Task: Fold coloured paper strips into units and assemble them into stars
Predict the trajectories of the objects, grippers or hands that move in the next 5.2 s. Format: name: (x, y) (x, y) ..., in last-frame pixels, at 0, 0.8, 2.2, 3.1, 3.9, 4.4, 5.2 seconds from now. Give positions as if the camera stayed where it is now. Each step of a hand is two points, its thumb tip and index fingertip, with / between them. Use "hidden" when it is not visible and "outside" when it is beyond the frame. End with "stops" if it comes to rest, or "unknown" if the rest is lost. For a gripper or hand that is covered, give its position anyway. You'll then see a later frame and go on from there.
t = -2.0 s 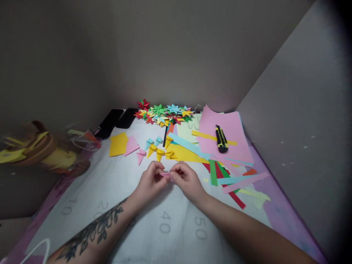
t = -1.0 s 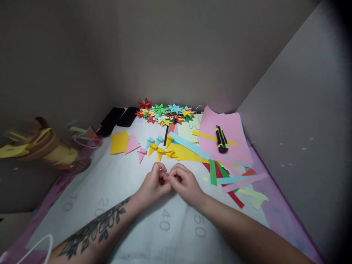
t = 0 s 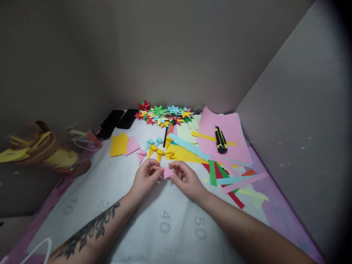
pink folded paper unit: (168, 173) (172, 176) (171, 175) (171, 180) (169, 177) stops
left hand: (164, 169)/(159, 167) (171, 177)/(171, 176) (168, 174)/(169, 175) (169, 177)/(170, 181) (166, 173)/(166, 178) (171, 179)/(168, 174) (170, 175)/(168, 175)
right hand: (172, 177)/(170, 169) (175, 169)/(175, 173) (174, 174)/(172, 175) (173, 177)/(173, 180) (171, 174)/(171, 178) (173, 173)/(173, 178) (171, 175)/(173, 174)

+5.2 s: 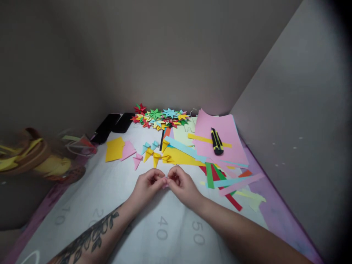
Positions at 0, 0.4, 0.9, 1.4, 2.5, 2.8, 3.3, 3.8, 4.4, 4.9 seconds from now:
pink folded paper unit: (166, 183) (166, 179) (163, 178) (166, 183) (166, 176) (172, 171) (165, 174) (158, 177) (147, 166) (111, 153)
left hand: (166, 179)/(164, 179) (161, 176)/(156, 173) (166, 177)/(165, 181) (162, 178)/(163, 183) (166, 181)/(164, 187) (165, 181)/(164, 186) (163, 179)/(163, 183) (155, 170)/(155, 174) (144, 164)/(147, 169) (111, 152)/(110, 152)
right hand: (168, 179)/(170, 179) (170, 177)/(174, 176) (167, 178)/(173, 177) (169, 178)/(169, 177) (168, 177)/(170, 181) (174, 170)/(176, 176) (165, 183)/(166, 187) (164, 181)/(165, 182) (164, 184)/(166, 188) (141, 158)/(137, 157)

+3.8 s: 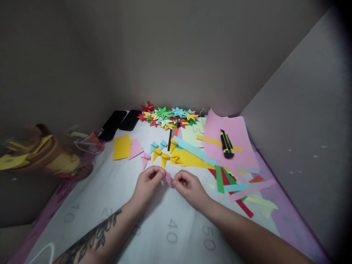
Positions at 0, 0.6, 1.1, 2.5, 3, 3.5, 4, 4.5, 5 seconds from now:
pink folded paper unit: (168, 178) (157, 167) (120, 151) (162, 177) (165, 180) (164, 176) (165, 176) (165, 179) (165, 181)
yellow folded paper unit: (175, 159) (175, 159) hidden (167, 169) (170, 174) stops
left hand: (165, 171)/(165, 175) (154, 164)/(157, 169) (120, 150)/(118, 150) (162, 171)/(166, 172) (165, 174)/(166, 179) (164, 175)/(164, 178) (164, 174)/(163, 177) stops
right hand: (174, 182)/(175, 184) (174, 185)/(176, 190) (150, 157)/(146, 156) (175, 174)/(167, 170) (174, 169)/(172, 169) (175, 170)/(175, 168) (176, 170)/(173, 169) (172, 175)/(168, 170) (168, 176)/(166, 174)

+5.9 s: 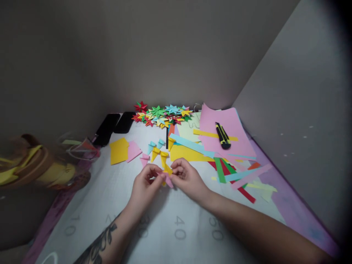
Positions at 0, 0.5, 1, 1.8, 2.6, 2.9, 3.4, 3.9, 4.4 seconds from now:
left hand: (165, 174)/(161, 174) (161, 176)/(162, 178) (162, 177)/(165, 176) (161, 174)/(160, 176) (166, 176)/(166, 176) (164, 175)/(166, 180) (163, 172)/(161, 183) stops

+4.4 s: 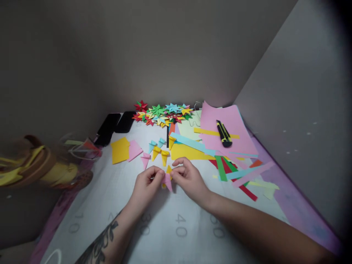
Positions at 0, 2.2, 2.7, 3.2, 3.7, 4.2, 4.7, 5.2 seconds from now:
pink folded paper unit: (168, 181) (186, 146) (184, 146) (187, 147) (173, 168) (174, 162) (177, 159) (176, 160)
yellow folded paper unit: (169, 170) (193, 145) (191, 144) (194, 144) (179, 161) (185, 159) stops
yellow folded paper unit: (172, 142) (172, 142) (172, 142) (174, 141) (173, 157) (165, 163) (169, 164) (169, 164)
right hand: (172, 172)/(174, 167) (187, 142)/(189, 146) (185, 143)/(187, 146) (189, 144)/(190, 146) (175, 166)/(176, 169) (179, 160)/(178, 162) (180, 159)/(182, 158) (180, 160)/(181, 160)

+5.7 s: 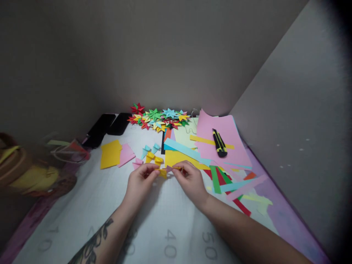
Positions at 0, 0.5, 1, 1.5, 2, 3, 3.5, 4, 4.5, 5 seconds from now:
yellow folded paper unit: (163, 173) (165, 175) (165, 176) (164, 178) (166, 180) (166, 180) (165, 180) (166, 181) (165, 181) (169, 182)
left hand: (159, 170)/(158, 168) (160, 170)/(159, 168) (160, 170)/(159, 170) (160, 170)/(159, 171) (164, 173)/(161, 170) (164, 171)/(160, 171) (164, 171)/(159, 171) (166, 172)/(161, 170) (164, 172)/(159, 168) (163, 178)/(167, 178)
right hand: (175, 169)/(173, 171) (170, 170)/(170, 172) (170, 172)/(170, 175) (167, 174)/(169, 177) (168, 173)/(171, 179) (168, 173)/(175, 180) (167, 173)/(176, 181) (167, 175)/(170, 180) (167, 175)/(175, 181) (169, 173)/(178, 181)

